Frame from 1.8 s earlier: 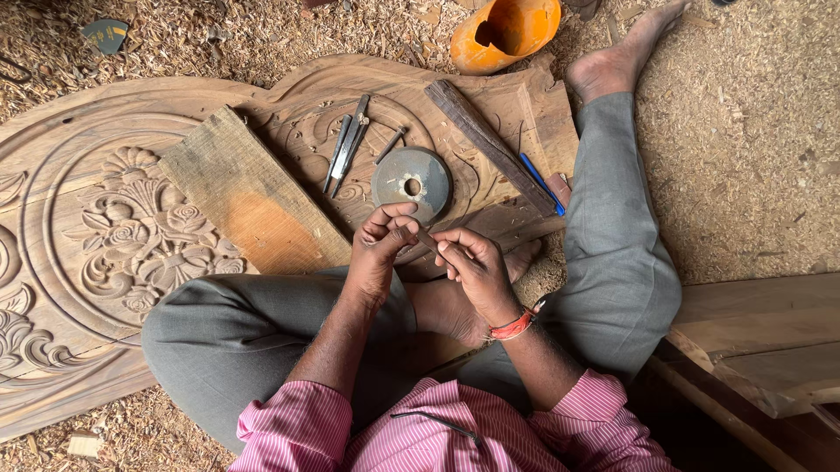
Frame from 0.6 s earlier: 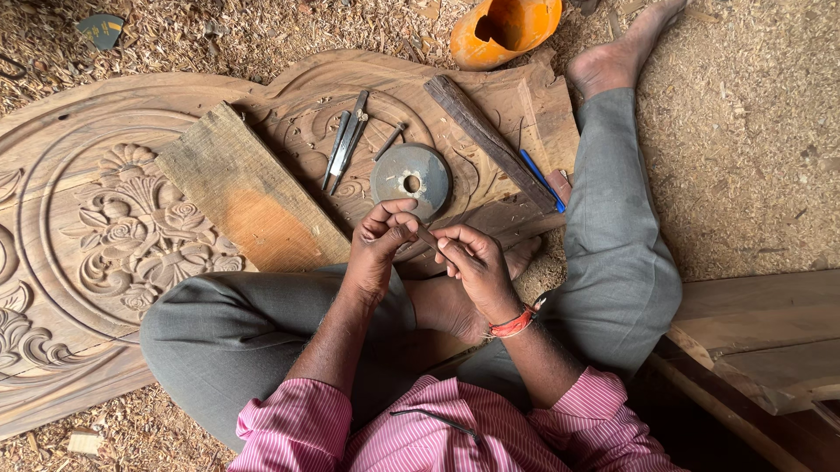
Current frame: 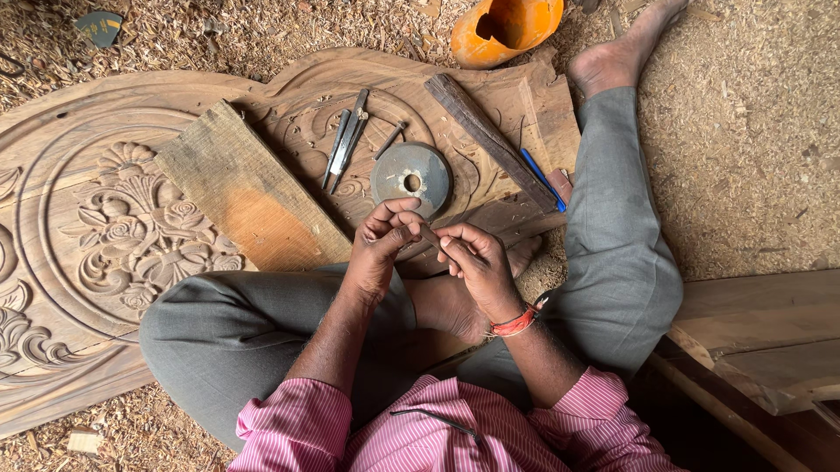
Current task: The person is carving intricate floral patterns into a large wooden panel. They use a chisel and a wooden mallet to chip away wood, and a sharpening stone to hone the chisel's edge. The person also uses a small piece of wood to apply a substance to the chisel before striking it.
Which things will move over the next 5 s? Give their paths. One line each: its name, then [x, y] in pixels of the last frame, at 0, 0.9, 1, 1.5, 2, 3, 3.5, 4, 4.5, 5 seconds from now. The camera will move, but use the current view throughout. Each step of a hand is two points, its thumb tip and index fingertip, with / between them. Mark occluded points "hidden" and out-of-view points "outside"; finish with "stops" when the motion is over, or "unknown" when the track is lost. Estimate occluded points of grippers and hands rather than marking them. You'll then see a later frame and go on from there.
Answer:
flat chisel with tape-wrapped middle: [442, 248] [444, 245] [444, 244] [444, 245] [461, 209] [458, 188] [461, 181] [464, 181] stops
left hand: [412, 224]/[415, 203] [416, 223]/[419, 201] [414, 222]/[418, 200] [414, 221]/[418, 199] [429, 247]/[428, 233] [425, 253]/[412, 207] [439, 260]/[422, 210] [448, 260]/[426, 216] [447, 252]/[427, 209] [441, 246]/[430, 198]
right hand: [445, 240]/[434, 235] [447, 237]/[436, 232] [446, 237]/[436, 232] [446, 237]/[435, 232] [451, 208]/[447, 188] [419, 181]/[410, 175] [426, 191]/[418, 183] [428, 190]/[423, 184] [428, 186]/[420, 179] [425, 173]/[421, 168]

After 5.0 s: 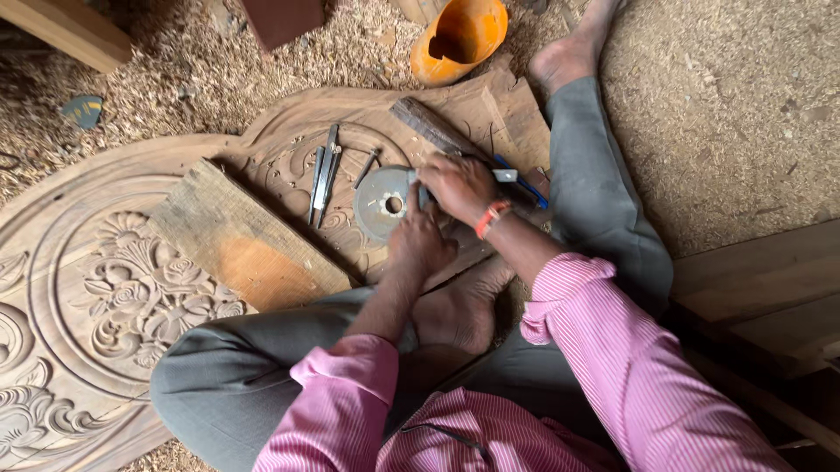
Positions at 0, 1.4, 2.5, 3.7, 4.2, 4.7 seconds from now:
flat chisel with tape-wrapped middle: [465, 176] [456, 222] [459, 251] stops
left hand: [449, 246]/[432, 201] [403, 242]/[404, 226] [426, 247]/[423, 225] stops
right hand: [425, 179]/[421, 175] [450, 219]/[441, 197] [450, 249]/[442, 250] [450, 249]/[442, 248] [448, 253]/[441, 251] [446, 254]/[438, 254]

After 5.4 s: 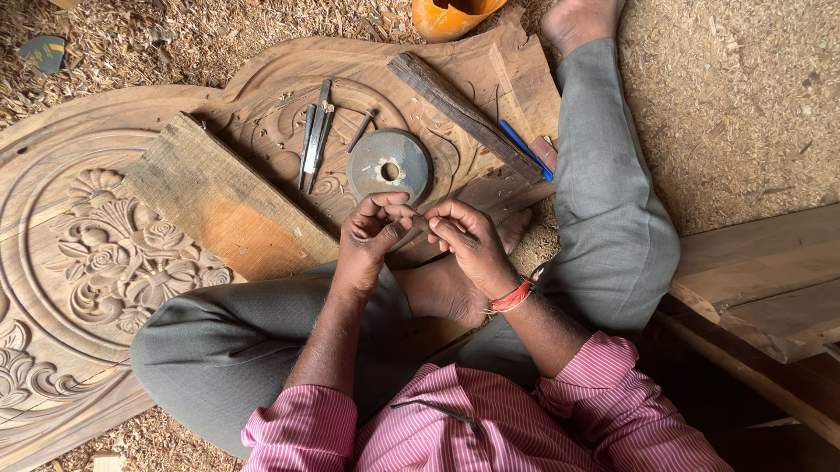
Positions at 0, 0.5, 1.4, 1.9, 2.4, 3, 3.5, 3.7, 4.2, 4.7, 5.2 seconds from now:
flat chisel with tape-wrapped middle: [444, 229] [473, 191] [429, 141] stops
shiny flat steel chisel: [318, 126] [318, 126] [318, 126] [306, 103] [398, 109] [420, 198] [429, 208] [443, 218] [411, 242] [382, 263] [399, 295]
dark wooden stick mallet: [465, 115] [465, 115] [465, 115] [465, 115] [465, 115] [465, 115] [465, 115] [465, 115] [468, 85] [460, 255] [432, 320]
left hand: [407, 223]/[405, 198] [389, 212]/[393, 209] [447, 256]/[443, 248] [434, 247]/[434, 244] [382, 209]/[376, 202] [380, 203]/[388, 191] [402, 256]/[392, 210] [401, 254]/[401, 211] [326, 235]/[307, 210] [383, 285]/[377, 263] [375, 292]/[381, 275]
right hand: [433, 221]/[423, 218] [474, 166]/[472, 139] [355, 142]/[340, 132] [304, 78]/[285, 75] [401, 132]/[403, 123] [427, 230]/[426, 217] [430, 223]/[427, 207] [462, 203]/[442, 187] [481, 119]/[499, 87] [455, 253]/[457, 224] [455, 303]/[433, 266]

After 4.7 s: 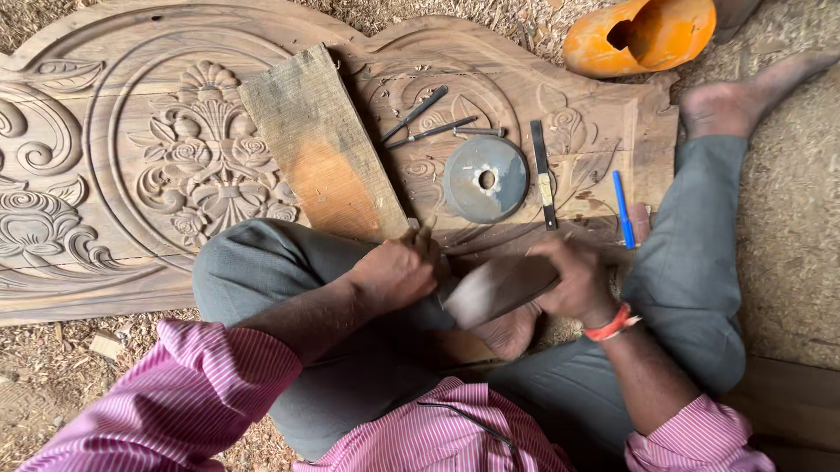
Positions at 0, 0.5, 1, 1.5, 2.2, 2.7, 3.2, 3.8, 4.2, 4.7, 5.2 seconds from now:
shiny flat steel chisel: [423, 249] [428, 277] [428, 275] [423, 272] [428, 274] [430, 272] [427, 267] [426, 266] [423, 266] [423, 259] [423, 254]
dark wooden stick mallet: [522, 279] [466, 319] [470, 329] [470, 315] [481, 318] [476, 317] [473, 304] [470, 307] [468, 318] [474, 325] [483, 322]
right hand: [518, 276]/[532, 250] [489, 318]/[485, 276] [494, 311]/[491, 284] [497, 302]/[491, 280] [499, 299]/[499, 274] [498, 302]/[494, 277] [491, 301]/[493, 276] [500, 288]/[494, 276] [498, 288]/[494, 276] [501, 292]/[499, 278] [506, 284]/[506, 273]

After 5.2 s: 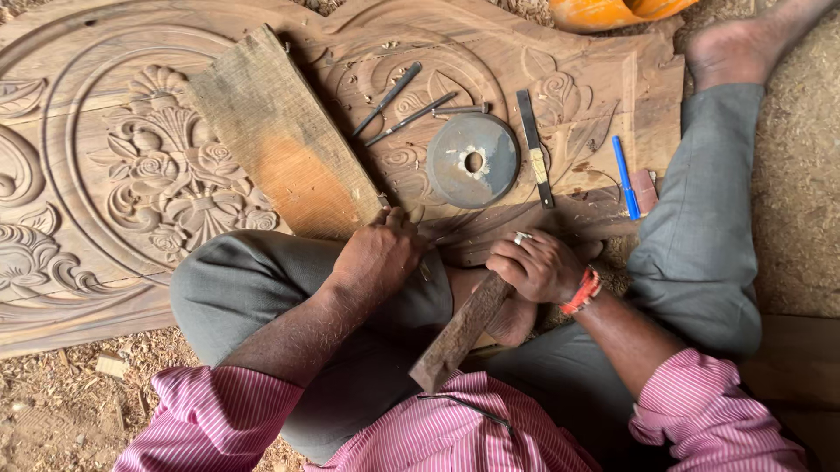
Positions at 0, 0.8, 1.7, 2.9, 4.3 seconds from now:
shiny flat steel chisel: [407, 244] [318, 131] [313, 111] [317, 101] [582, 120]
dark wooden stick mallet: [475, 312] [469, 141] [329, 79] [313, 58] [638, 117]
left hand: [408, 252]/[417, 231] [342, 146]/[332, 142] [336, 125]/[317, 122] [341, 126]/[323, 116] [580, 148]/[557, 107]
right hand: [499, 264]/[496, 255] [472, 220]/[491, 148] [358, 118]/[303, 26] [355, 111]/[282, 6] [621, 165]/[658, 139]

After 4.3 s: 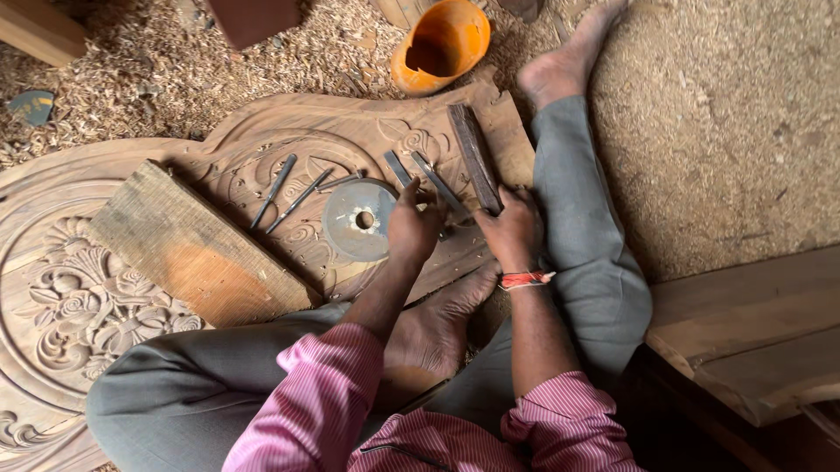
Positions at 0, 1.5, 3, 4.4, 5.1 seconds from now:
shiny flat steel chisel: [438, 184] [409, 175] stops
thin dark narrow chisel: [299, 201] [277, 213] [404, 276] [390, 291] [397, 299]
dark wooden stick mallet: [482, 174] [430, 187] stops
left hand: [440, 201]/[419, 179] [408, 311]/[405, 309] [381, 282]/[386, 267] [388, 293]/[388, 276] [393, 298]/[393, 282]
right hand: [480, 208]/[501, 185] [279, 221]/[248, 208] [408, 278]/[392, 276] [400, 43]/[421, 32] [433, 171]/[428, 150]

